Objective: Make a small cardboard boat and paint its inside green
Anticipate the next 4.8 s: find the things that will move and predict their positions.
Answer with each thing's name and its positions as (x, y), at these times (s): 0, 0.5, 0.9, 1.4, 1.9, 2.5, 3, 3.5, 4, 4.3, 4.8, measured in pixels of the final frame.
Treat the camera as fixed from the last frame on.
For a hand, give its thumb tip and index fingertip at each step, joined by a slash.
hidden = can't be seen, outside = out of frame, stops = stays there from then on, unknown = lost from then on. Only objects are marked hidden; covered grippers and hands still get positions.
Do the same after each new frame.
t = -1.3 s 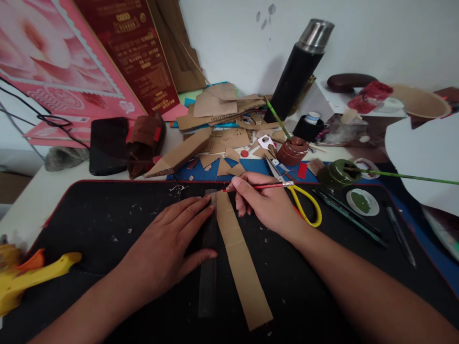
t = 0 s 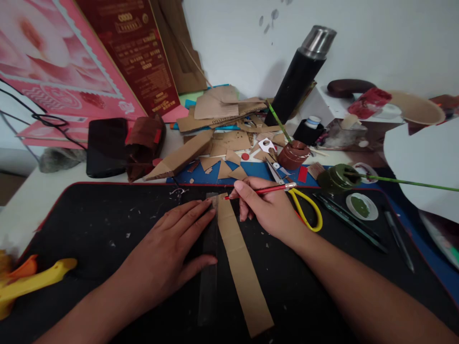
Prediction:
red pencil with silver end: (260, 191) (260, 193) (260, 194) (259, 194) (260, 194) (260, 194) (257, 196) (257, 197) (255, 198) stops
right hand: (233, 180)/(231, 199) (232, 182)/(230, 200) (232, 183)/(230, 200) (232, 185)/(231, 203) (232, 185)/(231, 201) (233, 185)/(231, 201) (229, 188)/(232, 205) (229, 189)/(231, 205) (228, 189)/(229, 204) (228, 191)/(230, 206) (227, 191)/(235, 213)

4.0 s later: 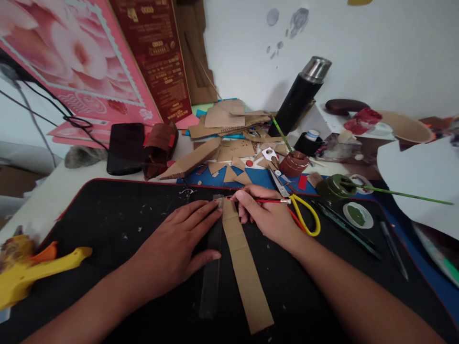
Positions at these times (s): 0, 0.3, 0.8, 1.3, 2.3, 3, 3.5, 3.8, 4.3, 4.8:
red pencil with silver end: (259, 200) (260, 201) (259, 202) (258, 202) (257, 205) (257, 208) (258, 208) (257, 208) (257, 205) (269, 194)
right hand: (235, 190)/(235, 205) (235, 191)/(236, 206) (235, 192)/(240, 212) (234, 193)/(240, 214) (234, 195)/(241, 216) (233, 198)/(241, 219) (233, 198)/(243, 224) (232, 199)/(238, 223) (234, 195)/(233, 219) (249, 178)/(241, 198)

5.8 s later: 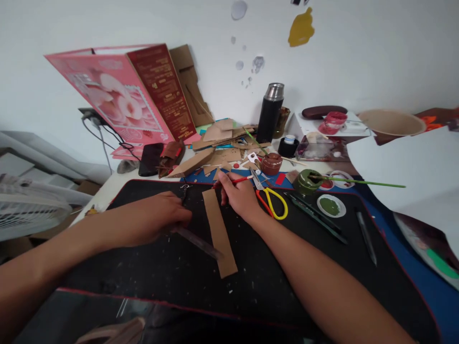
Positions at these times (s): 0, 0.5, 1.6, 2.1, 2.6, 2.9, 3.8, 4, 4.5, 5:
red pencil with silver end: (233, 183) (239, 176) (233, 183) (232, 183) (229, 186) (229, 186) (228, 188) (228, 188) (227, 190) (229, 186)
clear plastic ruler: (192, 238) (234, 230) (218, 214) (218, 214) (218, 217) (218, 218) (218, 213) stops
left hand: (182, 219)/(191, 219) (222, 219)/(231, 216) (205, 229)/(218, 220) (202, 219)/(206, 209) (197, 225)/(206, 214) (196, 226)/(206, 215) (200, 223)/(208, 208) stops
right hand: (217, 169)/(216, 186) (224, 163)/(221, 181) (215, 174)/(215, 188) (214, 175)/(214, 190) (211, 179)/(213, 194) (211, 179)/(213, 193) (210, 181)/(215, 197) (210, 181)/(215, 197) (209, 183)/(214, 198) (211, 179)/(211, 194)

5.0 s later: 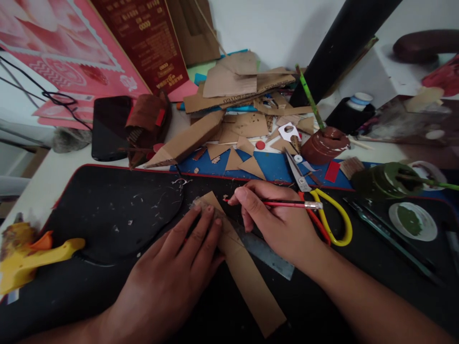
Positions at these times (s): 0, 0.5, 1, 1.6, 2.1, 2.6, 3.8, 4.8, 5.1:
red pencil with silver end: (273, 204) (271, 205) (271, 205) (269, 208) (269, 207) (268, 208) (266, 213) (268, 209) (268, 209)
right hand: (235, 187)/(233, 211) (234, 189)/(234, 213) (232, 190)/(234, 215) (232, 191)/(231, 213) (232, 192)/(230, 214) (231, 193)/(230, 215) (226, 199)/(233, 222) (230, 194)/(229, 216) (230, 194)/(228, 216)

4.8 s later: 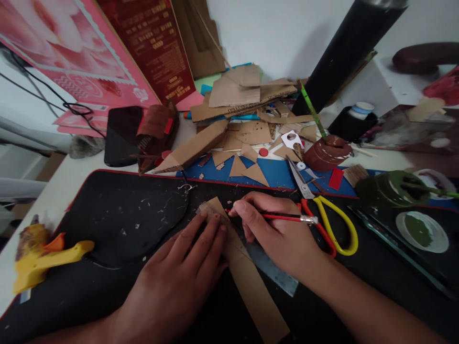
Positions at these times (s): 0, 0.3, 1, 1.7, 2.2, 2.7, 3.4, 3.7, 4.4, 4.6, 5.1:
red pencil with silver end: (271, 216) (271, 216) (270, 217) (269, 219) (268, 218) (268, 217) (268, 217) (268, 216) (267, 214) (263, 211) (252, 208)
right hand: (234, 200)/(233, 222) (234, 201)/(232, 222) (233, 201)/(232, 222) (232, 203)/(232, 224) (232, 204)/(234, 227) (232, 204)/(239, 230) (232, 204)/(233, 223) (232, 203)/(230, 222) (231, 201)/(231, 220) (233, 196)/(226, 216) (221, 199)/(219, 209)

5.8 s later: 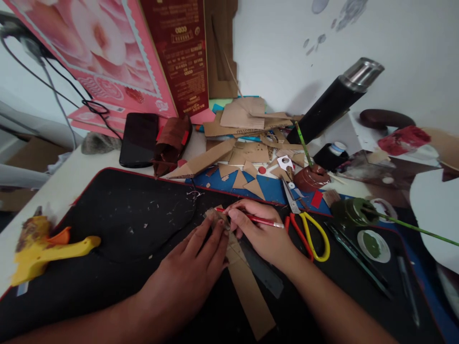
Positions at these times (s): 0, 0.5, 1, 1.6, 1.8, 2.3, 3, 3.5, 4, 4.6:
red pencil with silver end: (251, 218) (252, 219) (263, 222) (270, 223) (277, 221) (275, 219) (292, 210) (306, 204) (292, 203) (266, 220)
clear plastic ruler: (244, 251) (244, 251) (244, 251) (243, 251) (244, 251) (247, 252) (240, 233) (227, 198) (242, 214) (189, 208)
long rectangular cardboard strip: (240, 269) (240, 269) (240, 269) (240, 269) (240, 269) (240, 269) (248, 249) (245, 234) (246, 244) (252, 291)
left hand: (222, 257)/(230, 234) (224, 258)/(229, 235) (220, 257)/(228, 235) (223, 258)/(227, 235) (223, 256)/(227, 234) (220, 242)/(235, 228) (224, 248)/(213, 245) (222, 249)/(199, 238) (246, 262)/(218, 249) (195, 251)/(184, 237)
right hand: (229, 209)/(226, 218) (231, 207)/(229, 222) (239, 205)/(234, 225) (248, 205)/(244, 230) (259, 200)/(247, 221) (263, 202)/(246, 217) (287, 192)/(265, 211) (301, 182)/(277, 202) (276, 188)/(270, 206) (239, 220)/(248, 230)

